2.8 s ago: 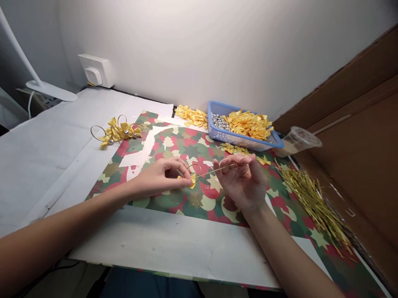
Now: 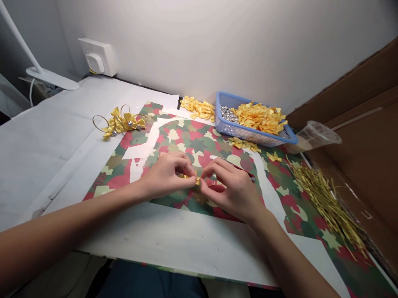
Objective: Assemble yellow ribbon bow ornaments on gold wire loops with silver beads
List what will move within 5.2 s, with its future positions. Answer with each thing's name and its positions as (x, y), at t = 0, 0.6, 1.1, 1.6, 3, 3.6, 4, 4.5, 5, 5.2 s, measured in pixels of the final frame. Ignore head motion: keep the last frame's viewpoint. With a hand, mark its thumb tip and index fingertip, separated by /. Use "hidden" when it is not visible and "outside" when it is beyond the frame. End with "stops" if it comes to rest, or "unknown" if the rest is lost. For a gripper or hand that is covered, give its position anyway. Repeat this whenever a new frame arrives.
right hand: (205, 178)/(206, 183) (204, 180)/(204, 184) (206, 180)/(206, 184) (204, 180)/(204, 183) (205, 181)/(205, 185) (205, 179)/(204, 182) (206, 179)/(204, 181) (208, 177)/(210, 185) (215, 175)/(215, 181) (215, 173)/(214, 180)

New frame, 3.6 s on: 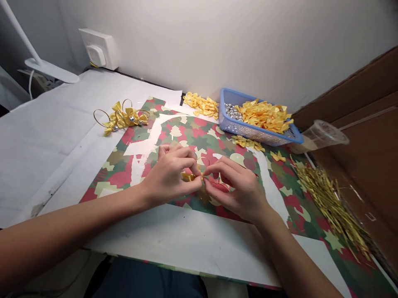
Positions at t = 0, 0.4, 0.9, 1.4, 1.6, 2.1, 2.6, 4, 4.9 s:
yellow ribbon bow on gold wire loop: (200, 178) (201, 177) (205, 179) (203, 178) (203, 177) (200, 167) (198, 166) (199, 170) (207, 172)
left hand: (198, 174)/(192, 181) (198, 173)/(194, 179) (206, 175)/(203, 181) (201, 174)/(201, 181) (200, 174)/(200, 180) (199, 164)/(196, 172) (196, 162)/(198, 159) (202, 170)/(199, 165) (203, 170)/(195, 161)
right hand: (208, 177)/(207, 180) (210, 177)/(208, 179) (212, 175)/(214, 183) (219, 172)/(218, 179) (219, 171)/(218, 178) (223, 159)/(225, 172) (209, 164)/(213, 166) (209, 167)/(204, 174) (213, 162)/(211, 170)

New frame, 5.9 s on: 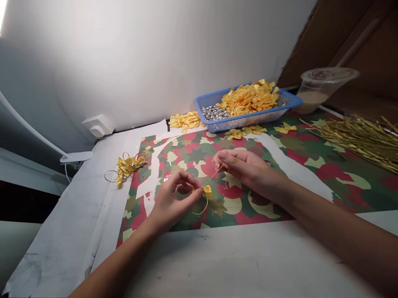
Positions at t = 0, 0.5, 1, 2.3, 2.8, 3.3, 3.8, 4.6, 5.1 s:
yellow ribbon bow on gold wire loop: (206, 192) (212, 209) (213, 218) (204, 200) (198, 190) (195, 187) (192, 183) (196, 188) (198, 191)
red and silver thread snips: (246, 164) (246, 164) (246, 164) (246, 164) (239, 162) (248, 158) (223, 159) (217, 176) (215, 179)
left hand: (201, 189)/(195, 188) (208, 201)/(199, 195) (212, 209)/(218, 197) (204, 191)/(206, 180) (198, 183)/(199, 172) (195, 180)/(195, 168) (193, 178)/(192, 165) (196, 182)/(195, 167) (199, 185)/(198, 168)
right hand: (217, 154)/(224, 171) (219, 150)/(229, 166) (218, 152)/(229, 168) (213, 152)/(229, 166) (230, 158)/(234, 158) (240, 162)/(245, 161) (218, 162)/(211, 159) (213, 181)/(210, 181) (210, 184)/(208, 184)

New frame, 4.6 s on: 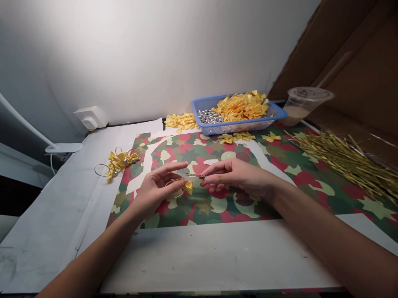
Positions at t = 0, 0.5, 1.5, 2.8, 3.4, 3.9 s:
yellow ribbon bow on gold wire loop: (187, 187) (188, 190) (183, 182) (177, 177) (196, 208) (198, 209)
left hand: (187, 181)/(187, 166) (190, 183)/(190, 168) (184, 175)/(182, 161) (179, 173)/(176, 158) (198, 201)/(201, 184) (197, 206)/(204, 188)
right hand: (203, 181)/(201, 181) (200, 184)/(199, 184) (202, 177)/(193, 169) (204, 177)/(200, 174) (201, 196)/(196, 199) (203, 199)/(201, 204)

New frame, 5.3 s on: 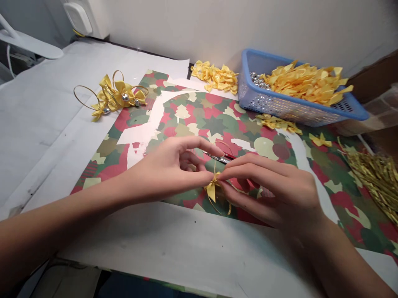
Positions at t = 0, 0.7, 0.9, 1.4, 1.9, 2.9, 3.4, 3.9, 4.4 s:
yellow ribbon bow on gold wire loop: (213, 185) (212, 178) (213, 179) (213, 180) (212, 180) (212, 181) (213, 179) (213, 181) (210, 176)
left hand: (212, 176)/(221, 162) (207, 174)/(211, 179) (208, 174)/(212, 180) (207, 174)/(211, 181) (207, 175)/(208, 183) (208, 177)/(205, 186) (204, 175)/(209, 181) (206, 176)/(207, 184) (208, 173)/(217, 172)

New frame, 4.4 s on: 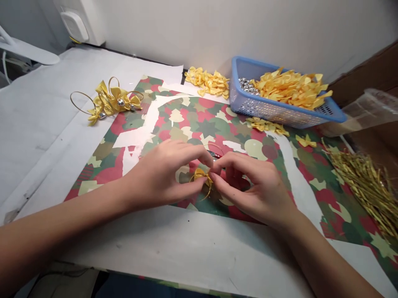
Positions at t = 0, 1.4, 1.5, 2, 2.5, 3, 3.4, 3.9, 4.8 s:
yellow ribbon bow on gold wire loop: (203, 177) (210, 187) (210, 186) (208, 184) (204, 184) (201, 170) (198, 171) (197, 172) (204, 181)
red and silver thread snips: (216, 156) (216, 156) (216, 156) (216, 156) (216, 156) (222, 161) (244, 175) (251, 159) (226, 179)
left hand: (201, 175)/(209, 174) (207, 178)/(191, 162) (207, 179)/(192, 162) (207, 178)/(188, 164) (199, 176)/(213, 176) (201, 164)/(210, 155) (198, 165)/(206, 155) (197, 166)/(205, 152) (200, 173)/(214, 158)
right hand: (215, 174)/(216, 181) (218, 172)/(210, 177) (217, 171)/(209, 173) (217, 172)/(208, 176) (227, 160)/(218, 169) (225, 165)/(232, 165) (249, 179)/(254, 184) (252, 160)/(232, 164) (232, 181)/(219, 183)

